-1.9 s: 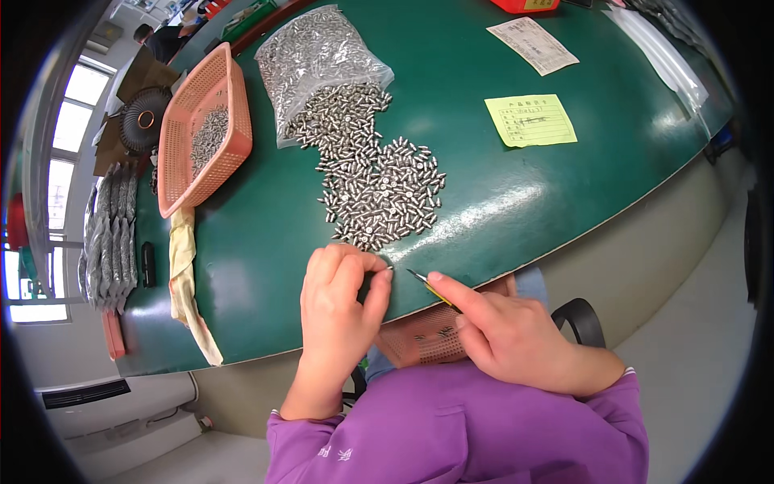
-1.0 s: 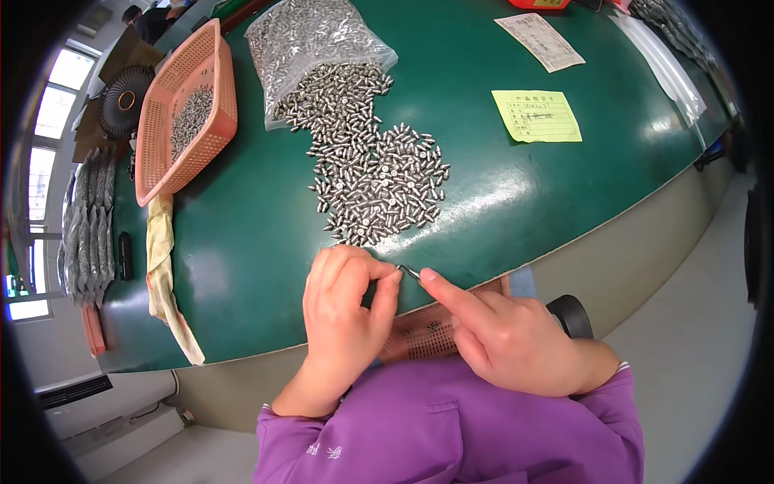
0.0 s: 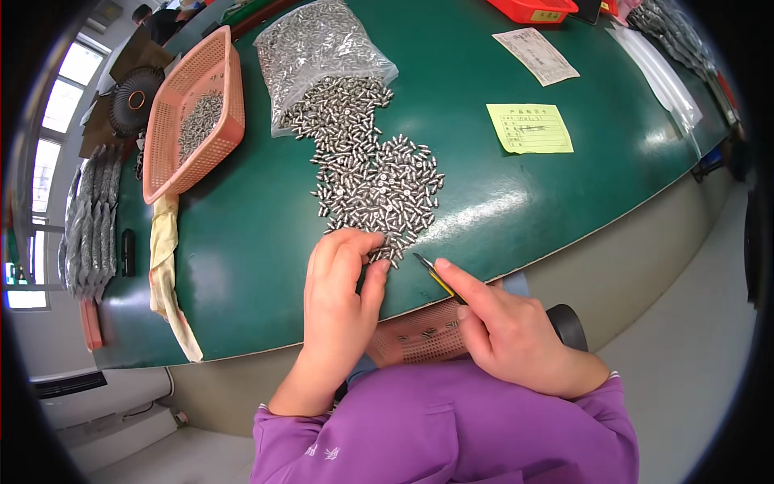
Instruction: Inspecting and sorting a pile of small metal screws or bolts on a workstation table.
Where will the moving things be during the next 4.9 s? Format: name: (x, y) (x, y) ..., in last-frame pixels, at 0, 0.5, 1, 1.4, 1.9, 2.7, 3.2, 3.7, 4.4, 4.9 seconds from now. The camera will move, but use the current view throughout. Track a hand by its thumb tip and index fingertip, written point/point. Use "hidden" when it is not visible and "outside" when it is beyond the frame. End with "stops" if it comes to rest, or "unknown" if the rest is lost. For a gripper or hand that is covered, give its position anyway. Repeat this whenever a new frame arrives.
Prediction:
yellow-handled craft knife: (438, 278) (438, 282) (429, 292) (415, 287) (410, 283) stops
left hand: (377, 265)/(374, 241) (371, 269)/(363, 256) (387, 287)/(382, 279) (385, 285)/(379, 282) (383, 285)/(377, 282) (375, 274)/(371, 271) unknown
right hand: (468, 311)/(441, 264) (463, 315)/(443, 264) (465, 324)/(435, 279) (456, 329)/(425, 282) (453, 337)/(426, 278) (448, 332)/(424, 279) (446, 335)/(421, 281) (450, 334)/(419, 285) (444, 337)/(421, 280) (443, 335)/(419, 280)

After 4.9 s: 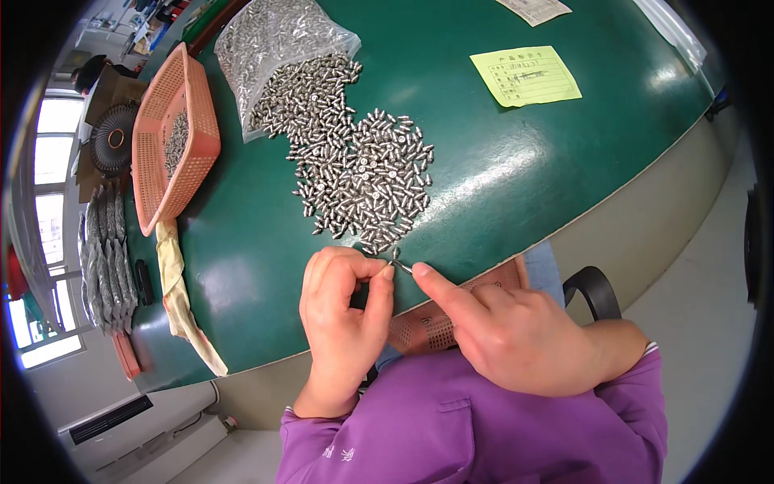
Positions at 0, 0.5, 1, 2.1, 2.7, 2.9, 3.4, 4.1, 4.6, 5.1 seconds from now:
yellow-handled craft knife: (410, 271) (440, 274) (428, 270) (432, 274) (417, 270) (417, 269) (427, 274) (420, 270) (413, 266) (410, 265)
small metal screw: hidden hidden hidden hidden (396, 260) (396, 260) (419, 295) hidden hidden hidden
left hand: (383, 271)/(373, 275) (391, 291)/(389, 279) (387, 268)/(385, 265) (387, 277)/(384, 272) (384, 268)/(380, 270) (385, 268)/(379, 272) (404, 298)/(403, 293) (380, 263)/(377, 262) stops
right hand: (460, 323)/(424, 269) (477, 308)/(445, 259) (478, 312)/(440, 263) (477, 314)/(441, 263) (466, 321)/(433, 263) (466, 322)/(433, 262) (469, 313)/(431, 265) (464, 318)/(433, 261) (457, 320)/(425, 264) (465, 323)/(424, 265)

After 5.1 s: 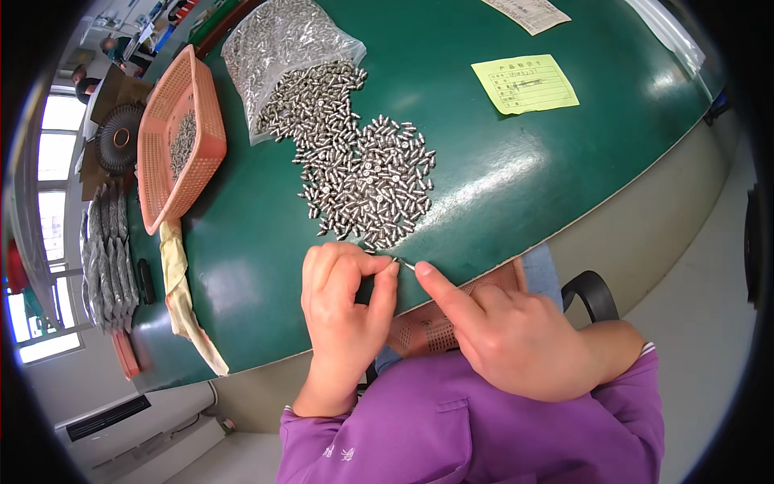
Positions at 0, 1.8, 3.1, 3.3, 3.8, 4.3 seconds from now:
yellow-handled craft knife: (412, 267) (431, 276) (417, 270) (418, 269) (427, 273) (424, 271)
small metal screw: hidden hidden hidden (396, 261) (410, 282) hidden

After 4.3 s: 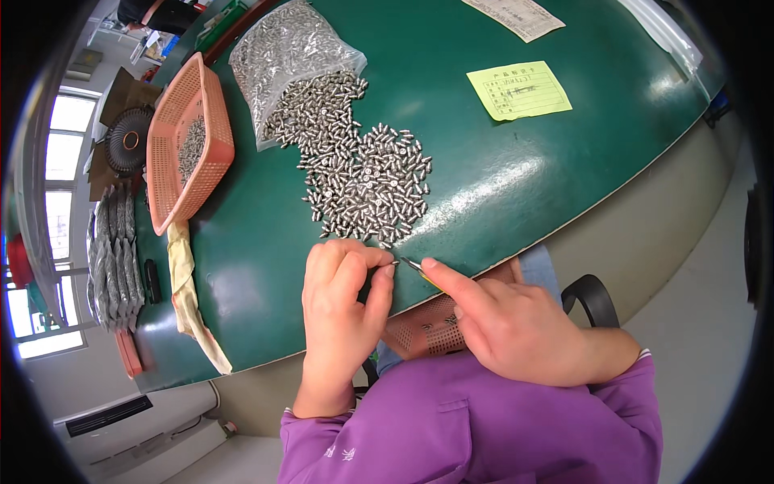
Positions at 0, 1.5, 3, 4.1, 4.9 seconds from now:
yellow-handled craft knife: (422, 272) (417, 268) (423, 268) (408, 267) (441, 263)
left hand: (383, 268)/(380, 260) (389, 266)/(381, 273) (386, 269)/(381, 260) (384, 270)/(375, 266) (392, 245)/(384, 240)
right hand: (469, 312)/(431, 263) (464, 321)/(431, 262) (469, 308)/(434, 261) (452, 326)/(425, 260) (480, 298)/(448, 248)

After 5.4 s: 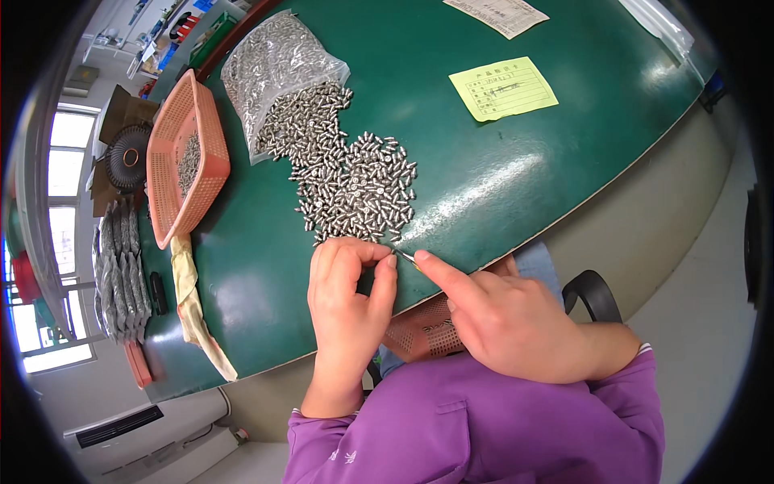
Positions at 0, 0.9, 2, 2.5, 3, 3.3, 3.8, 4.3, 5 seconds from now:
yellow-handled craft knife: (414, 260) (427, 271) (400, 267) (445, 257) (419, 268) (413, 270) (411, 271) (404, 265) (415, 265)
left hand: (385, 261)/(379, 258) (374, 267)/(366, 263) (380, 269)/(370, 274) (395, 256)/(383, 245) (388, 275)/(386, 266) (384, 276)/(377, 269) (384, 274)/(378, 274) (383, 274)/(375, 271) (370, 260)/(364, 257)
right hand: (464, 305)/(426, 257) (471, 304)/(434, 258) (451, 322)/(417, 262) (480, 298)/(454, 242) (466, 310)/(430, 264) (463, 312)/(425, 266) (462, 316)/(422, 267) (459, 312)/(418, 267) (460, 308)/(426, 258)

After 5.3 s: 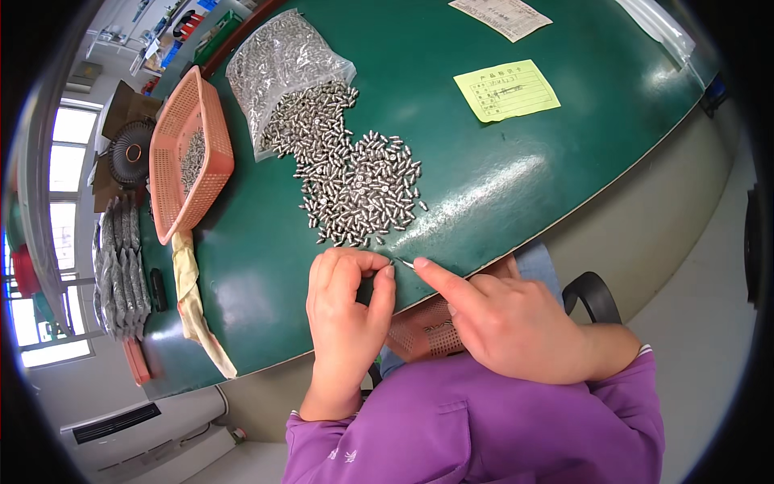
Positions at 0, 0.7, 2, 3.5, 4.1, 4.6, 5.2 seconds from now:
yellow-handled craft knife: (412, 266) (413, 270) (411, 272) (423, 271) (412, 271) (408, 272) (437, 264)
small metal screw: (392, 261) (402, 282) hidden hidden hidden hidden hidden
small metal screw: hidden hidden hidden (381, 258) (391, 264) (394, 267) hidden
left hand: (383, 271)/(378, 271) (393, 288)/(386, 281) (382, 275)/(377, 274) (371, 266)/(370, 258) (379, 271)/(373, 267) (387, 275)/(376, 272) (390, 290)/(381, 280)
right hand: (462, 309)/(425, 264) (465, 310)/(426, 263) (463, 314)/(421, 269) (465, 308)/(430, 260) (460, 312)/(422, 267) (460, 316)/(420, 265) (469, 305)/(441, 251)

